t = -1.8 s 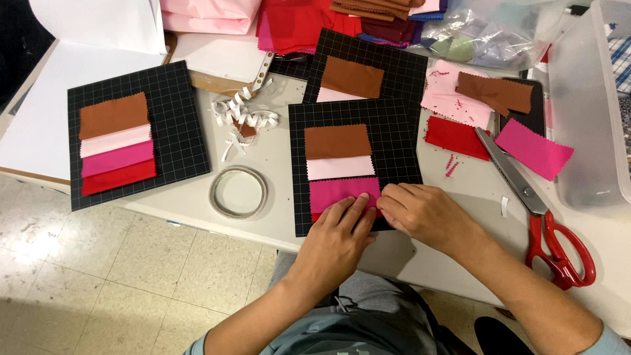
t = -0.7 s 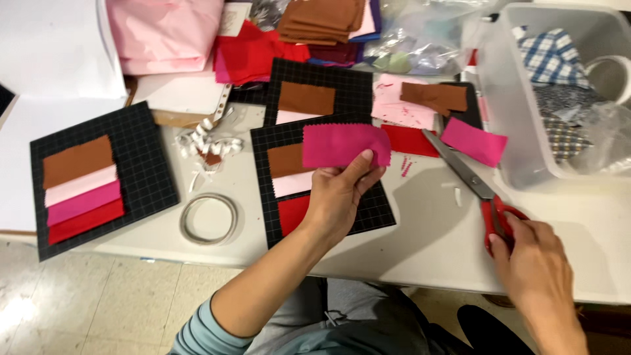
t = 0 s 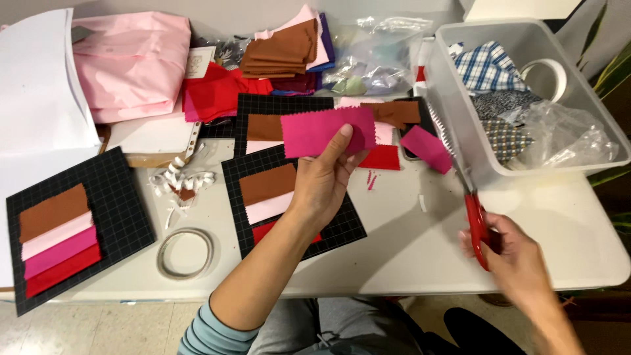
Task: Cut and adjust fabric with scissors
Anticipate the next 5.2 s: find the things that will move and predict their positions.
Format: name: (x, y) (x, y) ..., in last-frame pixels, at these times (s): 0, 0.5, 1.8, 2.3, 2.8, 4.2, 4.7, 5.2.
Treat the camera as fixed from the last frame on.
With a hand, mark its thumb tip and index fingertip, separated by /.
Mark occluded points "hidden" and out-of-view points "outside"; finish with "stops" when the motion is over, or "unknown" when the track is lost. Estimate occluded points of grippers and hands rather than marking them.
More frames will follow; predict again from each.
magenta fabric swatch: (327, 132) (359, 85) (354, 100) (353, 102) (351, 102) (286, 165) (277, 211) (292, 222)
red-handled pinking shears: (468, 187) (420, 177) (409, 177) (407, 176) (405, 176) (428, 192) stops
left hand: (346, 130)/(343, 127) (374, 81)/(377, 82) (373, 97)/(370, 87) (371, 100)/(369, 89) (369, 100)/(365, 90) (301, 158)/(295, 172) (287, 210)/(287, 206) (299, 222)/(302, 202)
right hand: (465, 240)/(467, 223) (442, 262)/(400, 198) (432, 252)/(393, 221) (414, 247)/(392, 223) (408, 245)/(401, 244) (442, 239)/(436, 221) (447, 234)/(455, 204) (322, 212)/(343, 197)

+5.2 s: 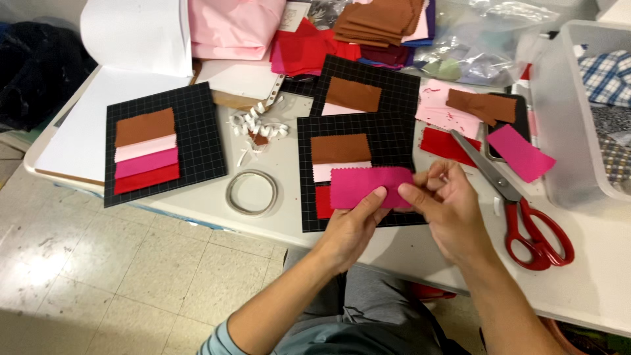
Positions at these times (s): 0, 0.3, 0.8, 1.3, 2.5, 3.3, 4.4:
magenta fabric swatch: (372, 187) (438, 161) (422, 163) (344, 180) (346, 179) (347, 181) (350, 185)
light pink fabric swatch: (327, 171) (343, 169) (345, 163) (340, 150) (341, 151) (342, 151) (344, 168)
left hand: (381, 189)/(385, 171) (333, 201)/(331, 193) (319, 186)/(336, 171) (311, 158)/(332, 155) (325, 188)/(332, 152) (324, 188)/(332, 153) (317, 171)/(327, 166)
right hand: (408, 185)/(432, 175) (463, 160)/(451, 150) (436, 171)/(437, 149) (354, 182)/(353, 164) (365, 170)/(364, 160) (370, 176)/(374, 161) (372, 179)/(370, 165)

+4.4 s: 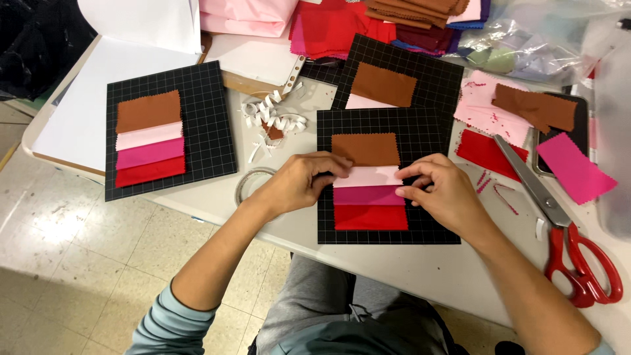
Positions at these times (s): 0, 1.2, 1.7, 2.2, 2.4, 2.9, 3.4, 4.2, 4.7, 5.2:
light pink fabric swatch: (368, 177) (367, 173) (367, 173) (367, 173) (373, 171) (371, 155) (366, 156) stops
left hand: (337, 181)/(350, 177) (355, 223)/(362, 210) (345, 219)/(351, 199) (374, 193)/(380, 183) (369, 191)/(379, 180) (342, 164)/(369, 154) (341, 193)/(364, 150) (332, 158)/(363, 149) (335, 157)/(360, 149) (341, 186)/(361, 148)
right hand: (400, 193)/(398, 175) (403, 201)/(400, 197) (412, 195)/(396, 192) (403, 204)/(404, 193) (403, 198)/(403, 192) (402, 196)/(398, 192) (402, 190)/(395, 193) (390, 183)/(388, 175) stops

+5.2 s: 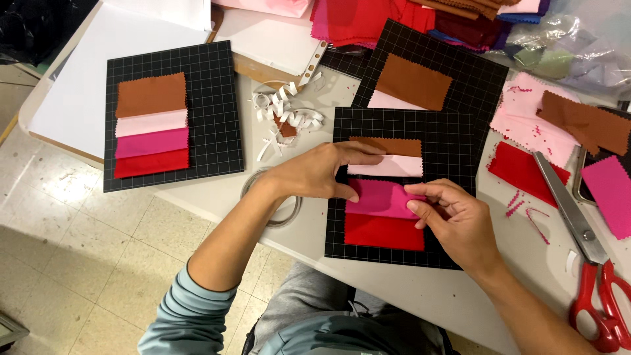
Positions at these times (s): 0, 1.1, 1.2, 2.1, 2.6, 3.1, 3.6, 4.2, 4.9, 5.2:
left hand: (358, 200)/(385, 159) (354, 171)/(373, 177) (351, 166)/(370, 171) (364, 201)/(367, 180) (364, 200)/(369, 179) (365, 200)/(368, 179) (365, 199)/(370, 180) stops
right hand: (412, 205)/(409, 191) (415, 205)/(410, 188) (413, 204)/(410, 187) (414, 206)/(416, 183) (414, 207)/(418, 176) (417, 202)/(418, 173) (418, 203)/(419, 175) (417, 203)/(419, 172) (422, 198)/(431, 164) (421, 198)/(429, 166)

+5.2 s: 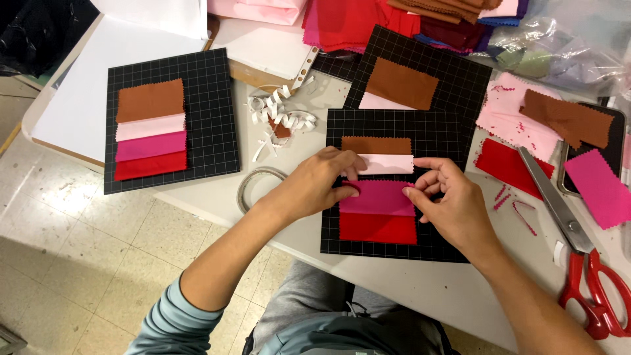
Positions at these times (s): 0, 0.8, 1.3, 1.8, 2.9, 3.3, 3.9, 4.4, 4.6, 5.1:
light pink fabric swatch: (381, 164) (377, 164) (377, 164) (377, 164) (382, 185) (380, 183) (380, 183) (386, 166) stops
left hand: (357, 193)/(361, 172) (367, 226)/(383, 203) (370, 229)/(391, 207) (417, 257)/(417, 217) (371, 218)/(367, 186) (361, 219)/(358, 195) (362, 221)/(357, 202) (352, 186)/(362, 175) (348, 185)/(361, 171) (347, 189)/(360, 171)
right hand: (410, 193)/(416, 162) (408, 194)/(417, 166) (400, 216)/(393, 206) (419, 173)/(423, 143) (411, 200)/(403, 194) (417, 201)/(410, 201) (405, 227)/(397, 211) (407, 217)/(416, 186) (418, 201)/(425, 177) (412, 189)/(410, 172)

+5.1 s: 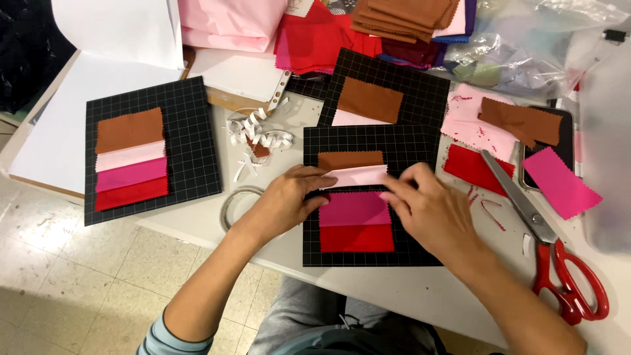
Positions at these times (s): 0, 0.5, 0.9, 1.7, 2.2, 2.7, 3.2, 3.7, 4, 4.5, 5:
light pink fabric swatch: (355, 177) (353, 178) (354, 178) (356, 187) (356, 181) (355, 192) stops
left hand: (325, 200)/(336, 183) (323, 203)/(333, 183) (325, 194)/(334, 183) (319, 187)/(327, 183) (328, 185)/(332, 180) (318, 189)/(326, 192) (320, 195)/(323, 198) (312, 194)/(324, 199) (313, 192)/(324, 193) (320, 239)/(333, 227) (327, 261)/(322, 245)
right hand: (386, 196)/(383, 180) (395, 193)/(412, 157) (393, 193)/(397, 159) (389, 190)/(381, 184) (385, 180)/(381, 175) (388, 195)/(383, 190) (393, 201)/(387, 204) (394, 202)/(385, 203) (398, 204)/(390, 202) (395, 223)/(386, 218) (409, 229)/(395, 224)

